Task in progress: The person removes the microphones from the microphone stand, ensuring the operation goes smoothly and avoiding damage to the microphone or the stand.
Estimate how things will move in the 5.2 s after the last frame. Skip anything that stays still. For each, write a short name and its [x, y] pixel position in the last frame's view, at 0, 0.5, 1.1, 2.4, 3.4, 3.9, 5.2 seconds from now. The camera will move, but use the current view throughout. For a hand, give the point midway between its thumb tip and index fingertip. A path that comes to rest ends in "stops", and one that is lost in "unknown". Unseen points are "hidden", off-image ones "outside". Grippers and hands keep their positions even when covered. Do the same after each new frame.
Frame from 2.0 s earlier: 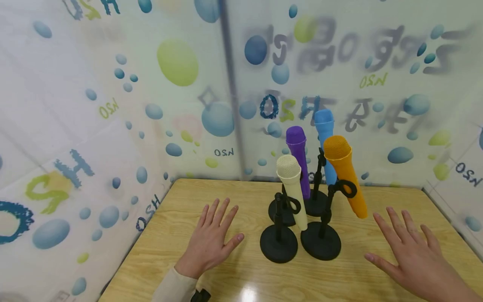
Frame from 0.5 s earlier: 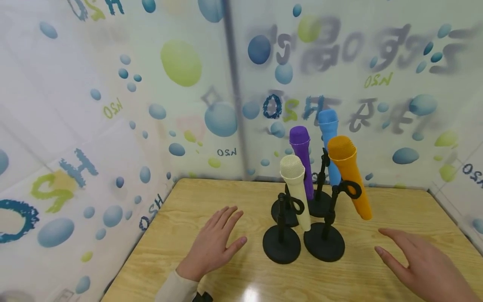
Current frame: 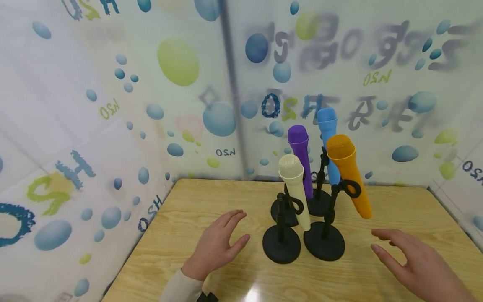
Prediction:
cream microphone: [296, 190] [296, 190] [296, 190] [296, 190] [296, 190] [296, 190] [301, 198]
left hand: [244, 225] [250, 225] [257, 225] [270, 224] [276, 224] [281, 225] [284, 234]
right hand: [367, 240] [356, 238] [344, 232] [318, 220] [305, 207] [300, 198] [298, 197]

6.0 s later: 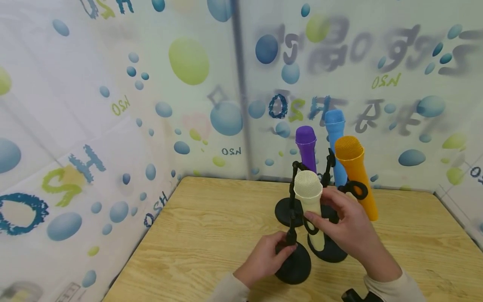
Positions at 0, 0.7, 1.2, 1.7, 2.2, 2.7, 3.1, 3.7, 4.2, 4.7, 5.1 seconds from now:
cream microphone: [312, 208] [314, 212] [313, 212] [313, 206] [312, 204] [311, 201] [311, 193] [309, 182] [316, 167] [329, 172] [337, 180]
right hand: [303, 205] [304, 208] [304, 208] [304, 202] [302, 199] [302, 196] [302, 189] [300, 177] [307, 160] [318, 164] [327, 172]

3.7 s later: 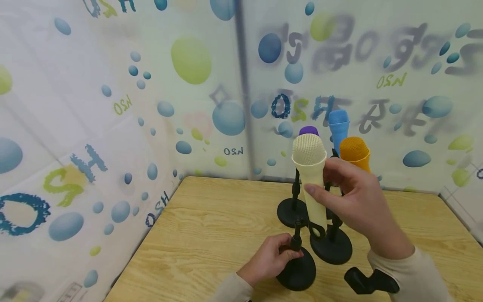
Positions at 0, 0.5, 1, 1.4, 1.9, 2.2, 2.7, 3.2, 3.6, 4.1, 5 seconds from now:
cream microphone: [313, 184] [321, 168] [334, 173] [343, 182] [356, 188] [363, 195] [373, 206] [383, 214] [390, 221] [394, 230] [394, 242]
right hand: [304, 178] [311, 161] [323, 166] [331, 174] [345, 181] [353, 185] [362, 192] [374, 199] [381, 204] [388, 211] [393, 218]

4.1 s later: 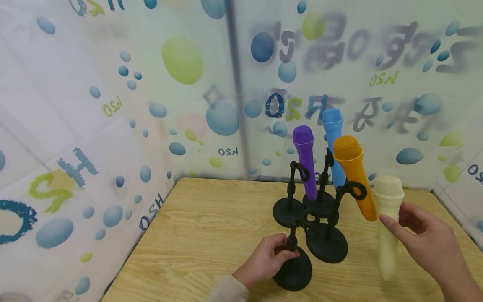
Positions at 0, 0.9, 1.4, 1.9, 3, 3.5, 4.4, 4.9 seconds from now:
cream microphone: [388, 228] [388, 240] [382, 244] [376, 247] [367, 249] stops
right hand: [382, 209] [387, 216] [378, 220] [369, 222] [356, 233] [357, 235] [373, 227] [347, 236]

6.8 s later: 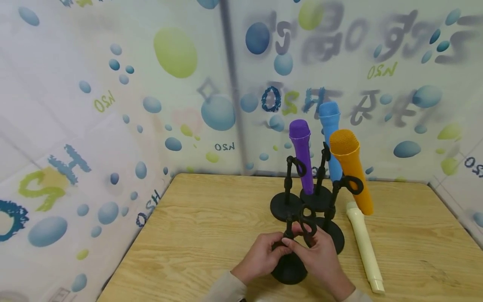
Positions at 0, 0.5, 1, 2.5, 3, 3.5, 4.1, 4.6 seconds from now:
right hand: [282, 234] [283, 234] [283, 233] [286, 235] [287, 232] [303, 218] [301, 217] [300, 222]

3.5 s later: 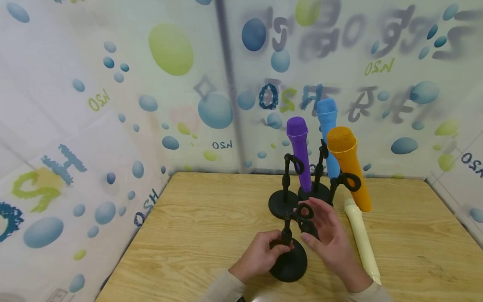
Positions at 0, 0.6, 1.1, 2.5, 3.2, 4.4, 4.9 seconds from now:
black microphone stand: [287, 240] [286, 240] [286, 241] [284, 240] [259, 225] [210, 196] [202, 189]
left hand: [288, 246] [288, 246] [288, 246] [286, 245] [260, 228] [210, 196] [200, 192]
right hand: [301, 216] [299, 215] [298, 220] [305, 226] [302, 228] [290, 230] [288, 232]

